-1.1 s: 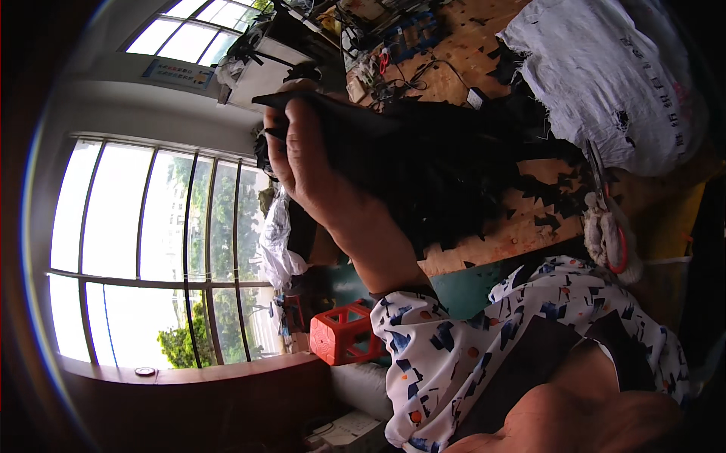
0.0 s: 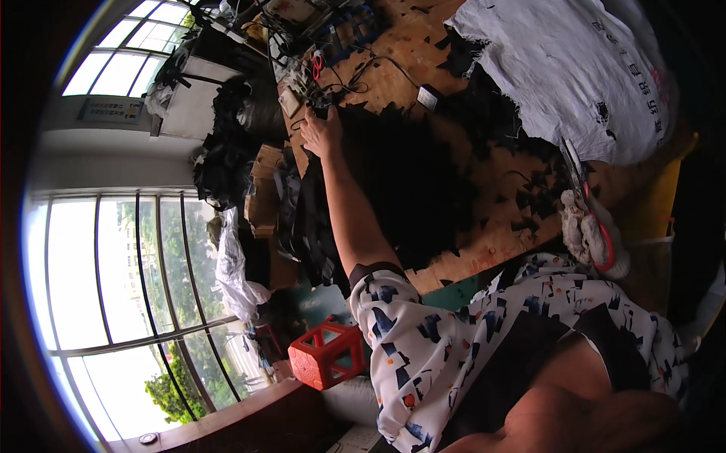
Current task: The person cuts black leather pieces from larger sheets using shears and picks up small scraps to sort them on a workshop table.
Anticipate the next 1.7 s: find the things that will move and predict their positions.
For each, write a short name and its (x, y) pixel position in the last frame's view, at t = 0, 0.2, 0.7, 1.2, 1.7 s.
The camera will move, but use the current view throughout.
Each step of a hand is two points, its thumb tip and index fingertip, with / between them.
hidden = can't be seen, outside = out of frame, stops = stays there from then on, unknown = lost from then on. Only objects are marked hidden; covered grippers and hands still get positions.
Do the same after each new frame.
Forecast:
red-handled shears: (585, 202) (595, 202) (609, 212) (602, 207) (600, 210)
black leather scrap: hidden hidden (473, 117) (487, 143) (484, 143)
left hand: (335, 105)/(310, 109) (356, 85)/(330, 73) (485, 132)/(478, 131) (496, 169)/(503, 157) (500, 169)/(499, 156)
right hand: (587, 192)/(570, 200) (596, 195)/(580, 202) (612, 199)/(599, 213) (601, 195)/(593, 208) (600, 198)/(591, 211)

